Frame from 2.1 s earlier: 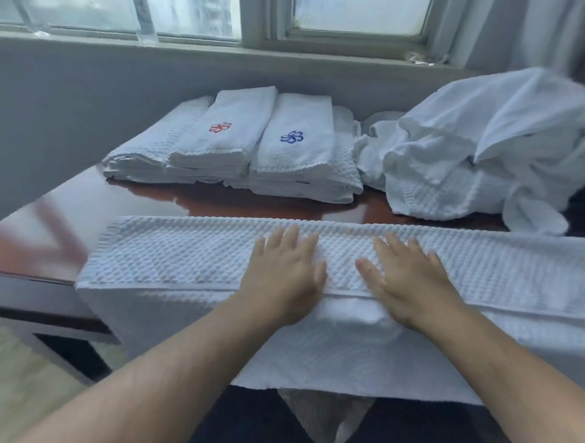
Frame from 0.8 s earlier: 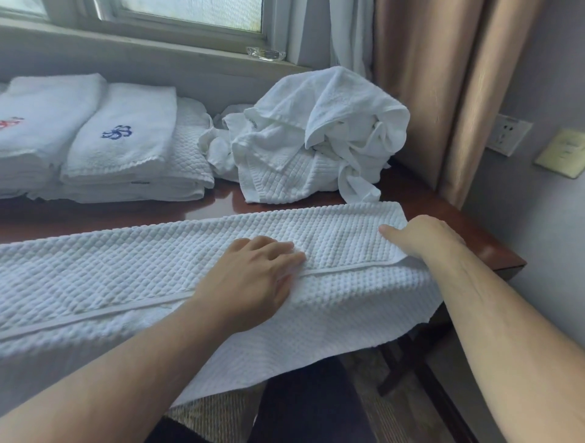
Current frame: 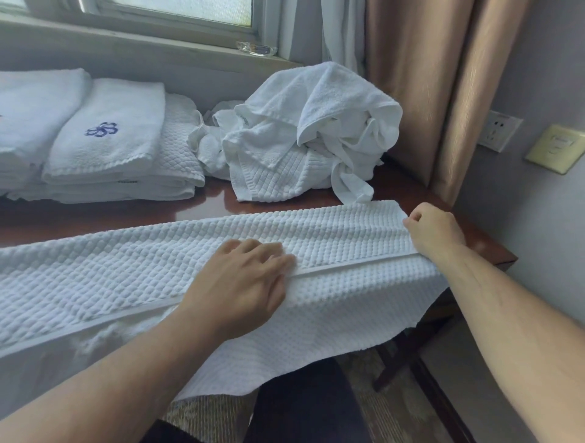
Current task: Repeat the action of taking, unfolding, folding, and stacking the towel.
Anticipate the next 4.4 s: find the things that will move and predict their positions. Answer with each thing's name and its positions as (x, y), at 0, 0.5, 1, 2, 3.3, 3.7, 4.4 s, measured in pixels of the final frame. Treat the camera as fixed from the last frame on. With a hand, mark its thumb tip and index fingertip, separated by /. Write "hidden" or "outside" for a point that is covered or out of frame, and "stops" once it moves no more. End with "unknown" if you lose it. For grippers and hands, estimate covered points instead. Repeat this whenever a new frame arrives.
white waffle-textured towel: (169, 285) (169, 285) (173, 296) (178, 307) (256, 256) (208, 292) (193, 250)
left hand: (284, 272)/(287, 263) (296, 286)/(293, 283) (298, 281)/(295, 279) (365, 329)/(340, 306) (322, 220)/(314, 196) (257, 194)/(251, 204) (21, 315)/(53, 278)
right hand: (410, 217)/(413, 224) (365, 225)/(366, 222) (449, 281)/(439, 301) (414, 236)/(414, 235) (409, 189)/(413, 204) (250, 244)/(266, 246) (89, 371)/(89, 340)

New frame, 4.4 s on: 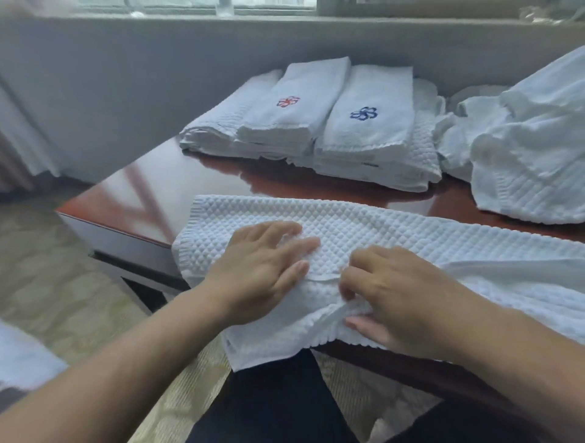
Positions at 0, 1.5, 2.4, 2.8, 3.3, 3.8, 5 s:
white waffle-textured towel: (411, 247) (397, 287) (415, 255) (371, 288) (343, 266) (338, 275) (377, 278)
left hand: (306, 259)/(317, 236) (223, 195)/(229, 212) (180, 176)/(201, 196) (177, 222)/(179, 220) (148, 192)/(163, 219) (150, 221)/(168, 240) (331, 205)/(322, 206)
right hand: (339, 326)/(341, 299) (327, 195)/(354, 223) (254, 209)/(272, 216) (264, 183)/(278, 189) (269, 167)/(302, 186) (260, 171)/(272, 192) (422, 231)/(448, 246)

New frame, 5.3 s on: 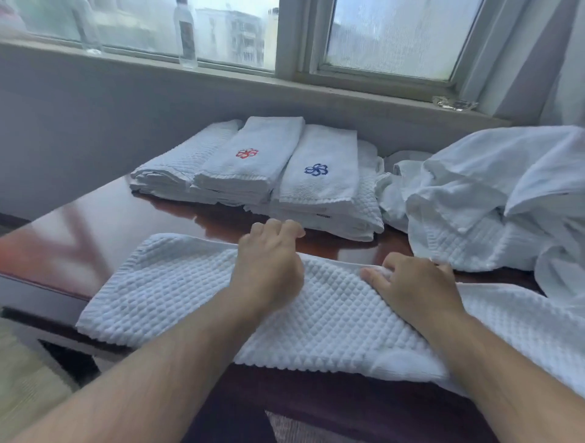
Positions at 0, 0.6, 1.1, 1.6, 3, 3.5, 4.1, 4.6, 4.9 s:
white waffle-textured towel: (329, 315) (384, 313) (362, 297) (369, 300) (382, 307) (380, 306) (361, 285) (376, 241) (265, 244)
left hand: (294, 250)/(300, 227) (384, 276)/(387, 257) (514, 337)/(513, 310) (538, 366)/(535, 321) (518, 348)/(499, 349) (527, 343)/(501, 352) (453, 250)/(446, 275) (292, 228)/(290, 235) (192, 196)/(195, 200)
right hand: (364, 263)/(385, 278) (466, 279)/(491, 293) (563, 331)/outside outside outside outside outside (334, 266)/(320, 253) (291, 255)/(277, 258)

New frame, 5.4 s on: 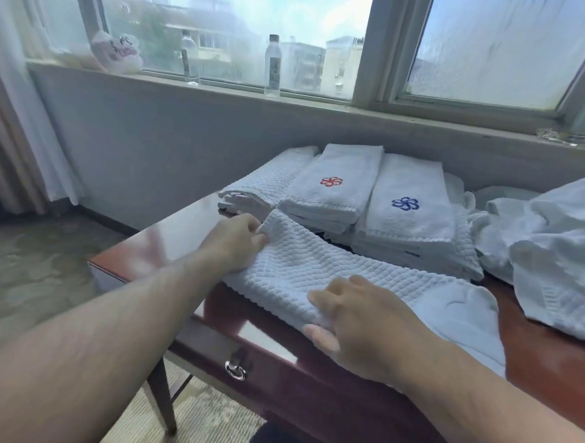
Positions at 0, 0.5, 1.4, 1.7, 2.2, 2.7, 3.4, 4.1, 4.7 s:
white waffle-textured towel: (356, 274) (353, 297) (373, 320) (375, 323) (374, 317) (413, 316) (325, 188) (276, 164) (278, 175)
left hand: (266, 235)/(258, 229) (331, 266)/(330, 240) (336, 287)/(320, 257) (337, 287)/(320, 257) (350, 297)/(323, 265) (361, 322)/(335, 259) (296, 194)/(285, 195) (260, 140)/(256, 150) (254, 156)/(242, 153)
right hand: (303, 322)/(318, 313) (373, 289)/(382, 267) (512, 326)/(497, 338) (526, 314)/(489, 308) (434, 299)/(442, 303) (504, 288)/(502, 280) (373, 136)/(371, 129) (307, 136)/(310, 140) (313, 135)/(322, 124)

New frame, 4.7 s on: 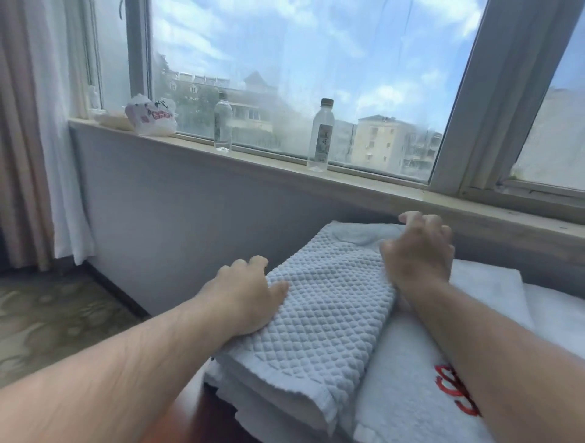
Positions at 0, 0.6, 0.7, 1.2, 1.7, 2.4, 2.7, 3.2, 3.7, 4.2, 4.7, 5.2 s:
white waffle-textured towel: (324, 306) (321, 307) outside stops
left hand: (287, 275)/(267, 259) (363, 336)/(333, 275) (357, 323)/(332, 273) (310, 366)/(305, 317) outside unknown
right hand: (387, 238)/(402, 221) (367, 258)/(370, 247) (366, 258)/(369, 247) (401, 324)/(387, 312) outside unknown

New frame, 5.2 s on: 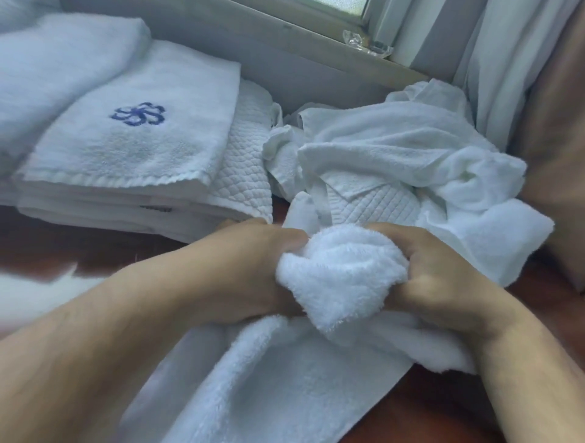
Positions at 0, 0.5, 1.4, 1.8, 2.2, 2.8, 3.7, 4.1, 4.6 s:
plain white terry towel: (338, 292) (327, 274) (332, 386) (315, 353) (293, 223) (272, 358) (152, 411) (188, 416) (180, 392)
left hand: (314, 310)/(308, 266) (293, 256)/(280, 243) outside/(214, 418) (66, 362)/(132, 336) (1, 303)/(27, 82) outside/(89, 284) outside outside/(33, 281) outside
right hand: (345, 292)/(343, 263) (333, 294)/(336, 277) outside/(434, 432) (451, 386)/(453, 363) (581, 213)/outside outside/(306, 321) (210, 323)/(240, 254) (168, 406)/(206, 284) (202, 318)/(228, 265)

